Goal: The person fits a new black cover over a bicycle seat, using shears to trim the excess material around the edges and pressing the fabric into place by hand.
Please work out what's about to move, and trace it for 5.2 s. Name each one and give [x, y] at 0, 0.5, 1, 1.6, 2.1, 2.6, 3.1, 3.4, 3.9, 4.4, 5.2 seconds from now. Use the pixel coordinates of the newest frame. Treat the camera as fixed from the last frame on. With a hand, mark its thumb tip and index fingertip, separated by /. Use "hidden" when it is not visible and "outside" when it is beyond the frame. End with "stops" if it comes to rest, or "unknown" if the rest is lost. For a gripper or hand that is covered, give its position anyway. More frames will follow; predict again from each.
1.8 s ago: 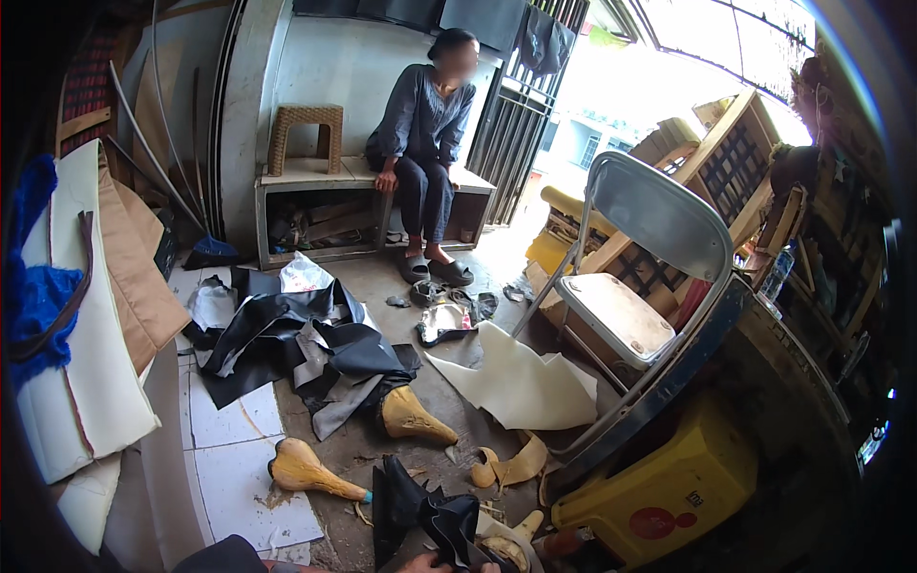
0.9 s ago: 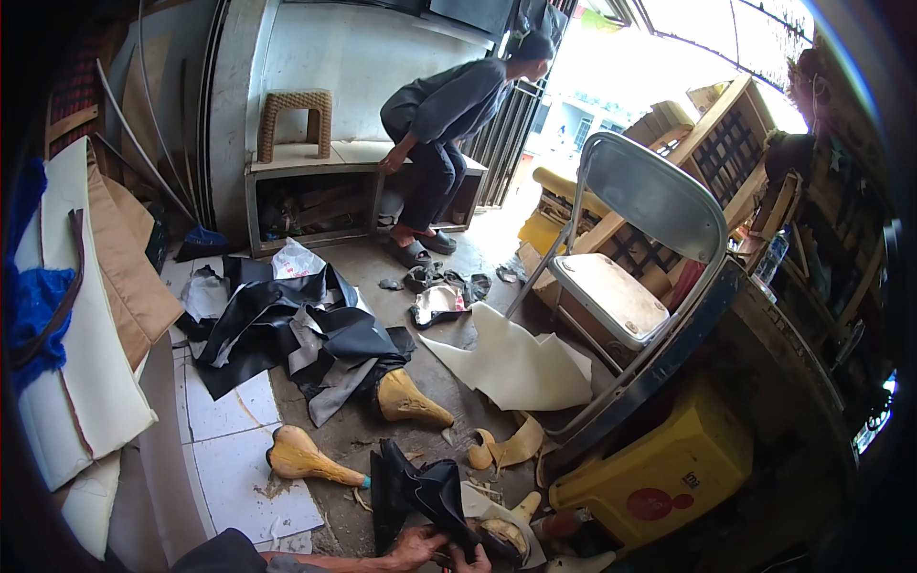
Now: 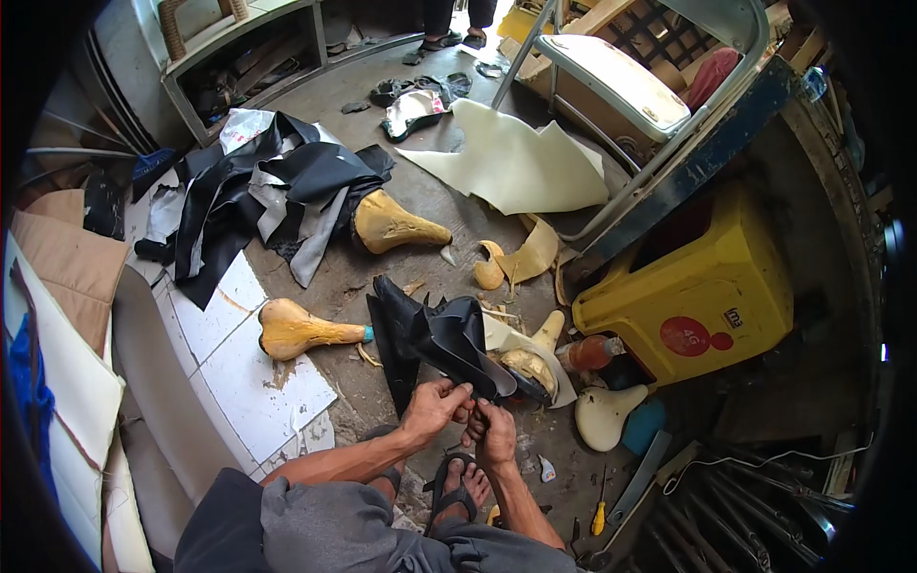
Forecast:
bicycle seat with loose black cover: [458, 348] [449, 347] [447, 350] [436, 350] [425, 337] [428, 355] [441, 429] [433, 439] [438, 426] stops
orange-handled shears: [478, 395] [478, 395] [478, 395] [478, 395] [478, 395] [478, 395] [478, 395] [478, 395] [511, 440] [500, 510] [486, 502]
left hand: [467, 387]/[466, 397] [459, 381]/[463, 389] [454, 377]/[464, 377] [439, 342]/[464, 341] [415, 329]/[441, 332] [418, 350]/[438, 352] [439, 432]/[440, 436] [432, 472]/[424, 474] [457, 467]/[469, 458] [453, 471]/[456, 467] [464, 469]/[465, 465]
right hand: [482, 400]/[481, 420] [480, 399]/[480, 421] [474, 407]/[470, 424] [454, 411]/[447, 426] [453, 413]/[449, 413] [534, 498]/[535, 498] [523, 484]/[526, 478] [483, 415]/[491, 385] [507, 466]/[518, 453] [494, 530]/[516, 518] [481, 520]/[505, 513]

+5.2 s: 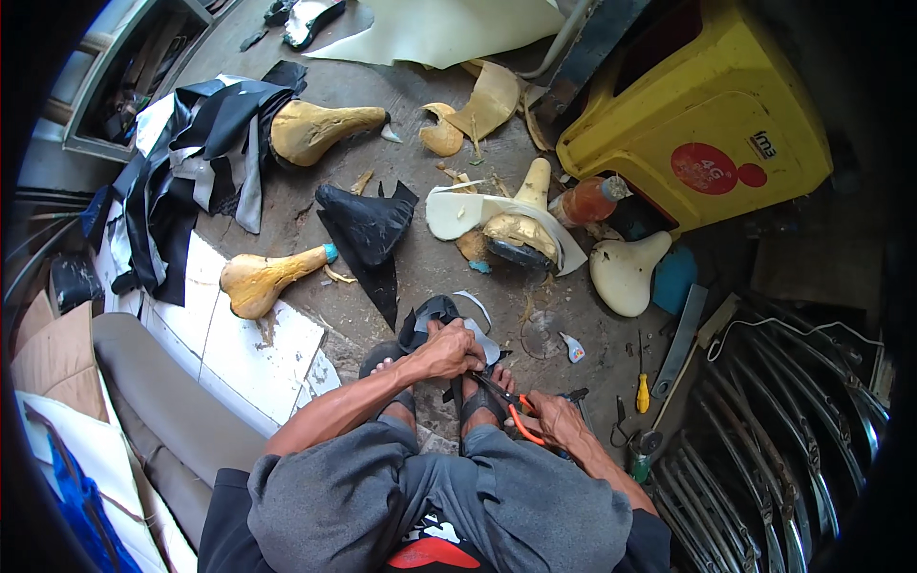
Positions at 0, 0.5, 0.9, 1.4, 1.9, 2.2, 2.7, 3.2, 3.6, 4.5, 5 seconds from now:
bicycle seat with loose black cover: [441, 328] [441, 328] [440, 328] [442, 334] [439, 334] [444, 335] [451, 327] [459, 332] [455, 344] [456, 340] [459, 336]
orange-handled shears: [510, 404] [505, 400] [496, 391] [485, 381] [473, 376] [467, 379] [456, 371] [476, 378] [465, 384] [459, 377] [454, 376]
left hand: [479, 369]/[480, 364] [479, 366]/[482, 358] [481, 362]/[484, 353] [477, 357]/[482, 346] [458, 354]/[470, 344] [462, 353]/[473, 342] [465, 345]/[474, 333] [427, 341]/[434, 330] [438, 352]/[442, 346] [428, 347]/[434, 341] [431, 344]/[438, 341]
right hand: [511, 424]/[538, 409] [509, 415]/[532, 399] [497, 409]/[517, 388] [485, 399]/[507, 380] [472, 394]/[497, 372] [463, 394]/[487, 372] [450, 372]/[465, 348] [471, 382]/[486, 360] [464, 401]/[492, 375] [456, 396]/[488, 366] [451, 391]/[474, 364]

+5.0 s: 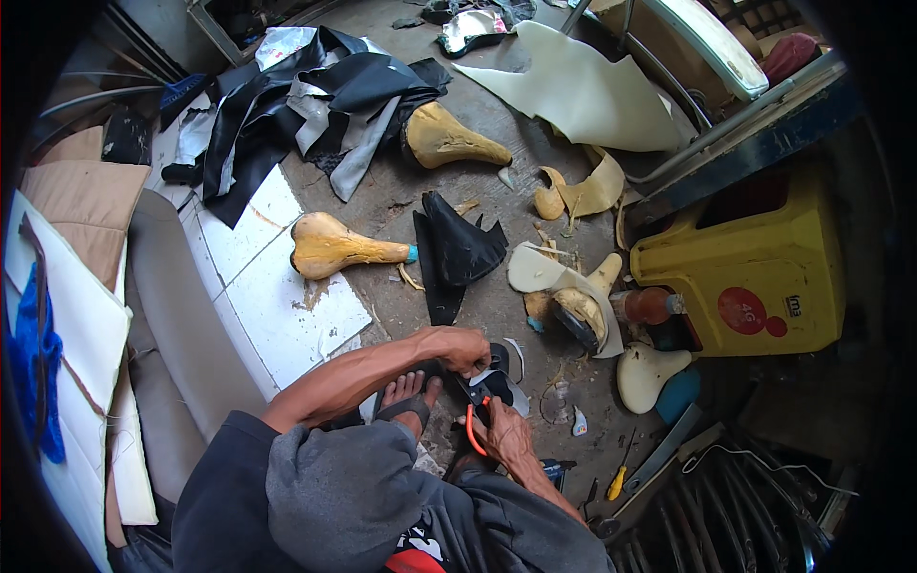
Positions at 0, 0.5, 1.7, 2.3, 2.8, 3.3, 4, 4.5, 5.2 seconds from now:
bicycle seat with loose black cover: [487, 377] [487, 375] [487, 353] [494, 316] [484, 259] [476, 252] [479, 258] [486, 264] [473, 253]
orange-handled shears: [474, 410] [478, 404] [489, 396] [498, 393] [510, 373] [520, 370] [518, 377] [522, 385] [514, 382]
left hand: [460, 374]/[467, 374] [466, 371]/[473, 369] [469, 302]/[464, 303] [483, 280]/[502, 278] [481, 272]/[468, 216] [461, 249]/[477, 203] [458, 237]/[489, 204] [462, 230]/[503, 206] [443, 223]/[484, 197]
right hand: [464, 422]/[492, 406] [464, 417]/[493, 403] [485, 395]/[500, 388] [490, 393]/[509, 371] [498, 368]/[520, 364] [508, 379]/[532, 359] [506, 390]/[532, 377] [510, 394]/[537, 379] [495, 390]/[526, 370]

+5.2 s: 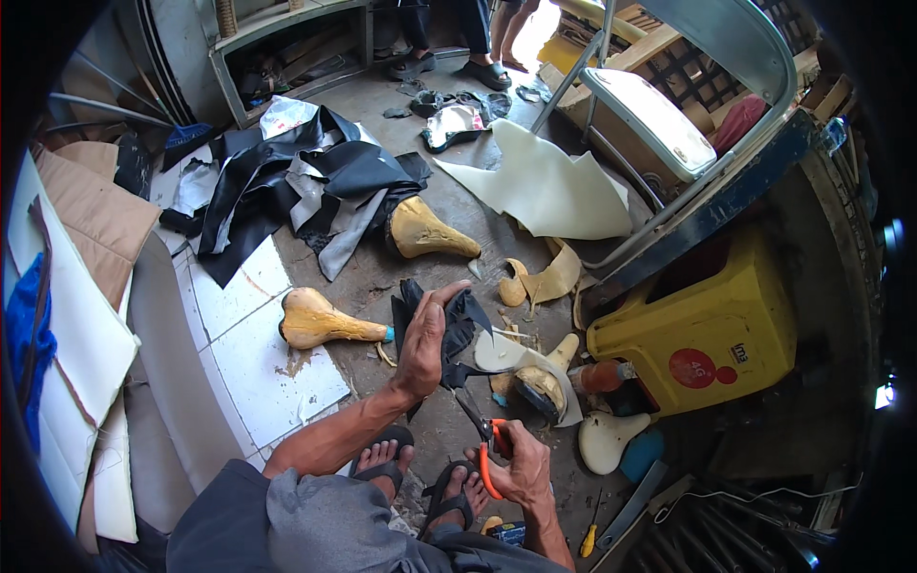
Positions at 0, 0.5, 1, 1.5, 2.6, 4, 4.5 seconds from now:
bicycle seat with loose black cover: [454, 332] [441, 331] [449, 333] [432, 330] [428, 312] [461, 375] [463, 379]
orange-handled shears: [489, 438] [488, 467] [472, 472] [472, 472] [452, 469] [486, 442] [485, 448]
yellow-handled screwdriver: [589, 536] [589, 536] [586, 535] [539, 296] [479, 158] hidden hidden
left hand: [431, 307]/[464, 286] [389, 288]/[421, 270] [407, 291]/[442, 283] [372, 290]/[410, 280] [378, 270]/[420, 257] [461, 322]/[500, 345] [459, 324]/[496, 344]
right hand: [470, 451]/[497, 434] [473, 480]/[484, 469] [584, 540]/[589, 541] [529, 319]/[523, 319] [451, 468]/[465, 452] [482, 453]/[491, 420] [473, 463]/[482, 435]

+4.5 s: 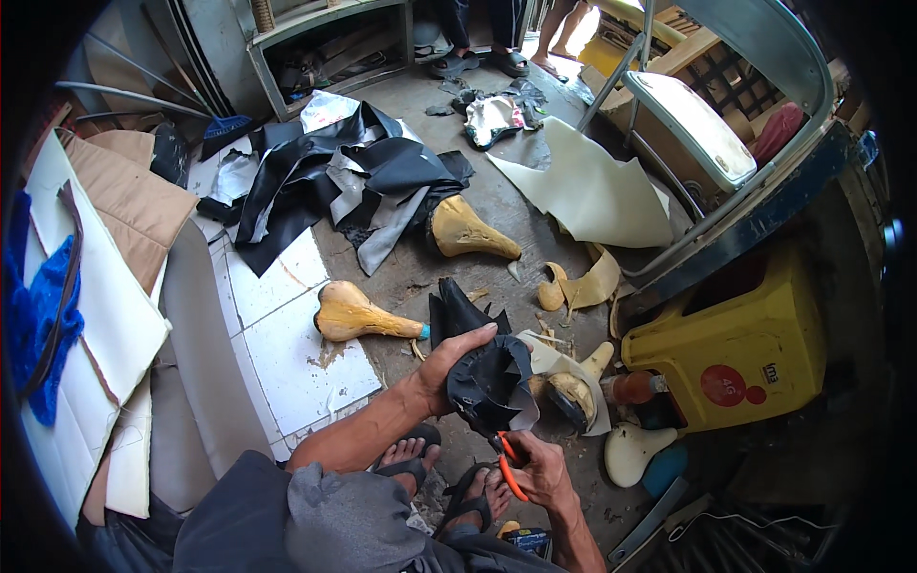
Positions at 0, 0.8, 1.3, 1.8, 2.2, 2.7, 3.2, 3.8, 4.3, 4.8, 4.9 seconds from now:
bicycle seat with loose black cover: [490, 381] [477, 359] [474, 355] [467, 341] [466, 339] [496, 360] [502, 357] [489, 344] [492, 350] [483, 346] [481, 344]
orange-handled shears: [504, 453] [505, 450] [501, 450] [503, 447] [507, 448] [555, 413] [582, 407] [514, 429] [523, 435] [513, 438] [511, 438]
left hand: [489, 325]/[526, 348] [463, 305]/[504, 314] [459, 305]/[494, 311] [433, 297]/[464, 288] [434, 311]/[453, 277] [482, 399]/[467, 329] [481, 327]/[514, 332] [465, 322]/[490, 318] [482, 338]/[501, 338] [472, 334]/[487, 329] [471, 335]/[487, 329]
right hand: [493, 466]/[504, 439] [502, 466]/[515, 441] [489, 465]/[509, 436] [494, 464]/[513, 440] [504, 462]/[520, 439] [527, 414]/[525, 393] [537, 409]/[565, 392] [523, 442]/[473, 423] [525, 446]/[490, 433] [519, 448]/[478, 438] [521, 448]/[475, 436]

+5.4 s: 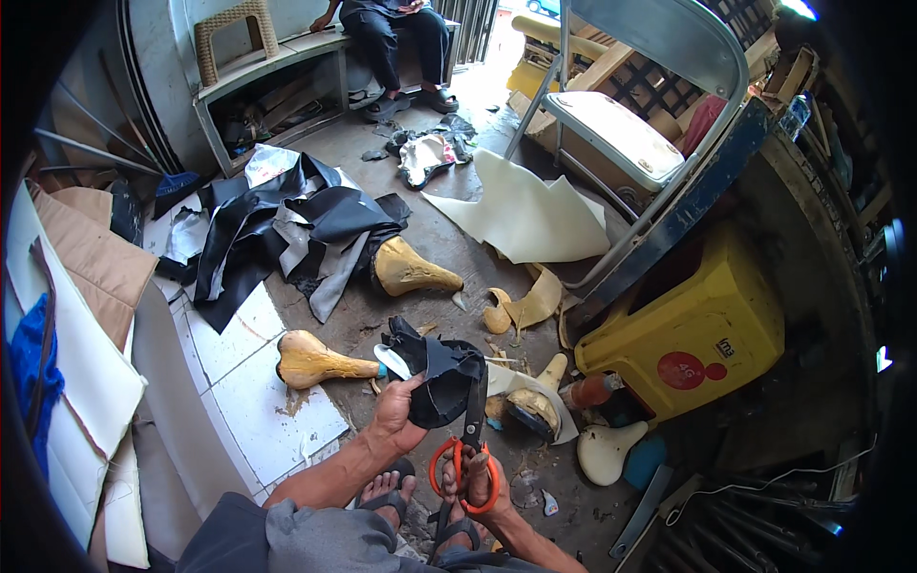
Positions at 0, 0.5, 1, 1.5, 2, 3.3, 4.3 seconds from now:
bicycle seat with loose black cover: [437, 380] [433, 378] [439, 377] [428, 362] [427, 350] [453, 404] [452, 424]
orange-handled shears: [470, 446] [474, 450] [481, 447] [482, 457] [484, 455] [468, 459] [498, 439]
left hand: [426, 370]/[441, 361] [421, 368]/[438, 360] [429, 369]/[441, 356] [420, 359]/[426, 355] [426, 350]/[425, 331] [459, 420]/[457, 415] [456, 410]/[463, 408]
right hand: [489, 459]/[445, 454] [488, 461]/[454, 467] [507, 455]/[454, 465] [486, 466]/[468, 466] [479, 464]/[471, 463] [478, 456]/[451, 474] [465, 451]/[486, 437]

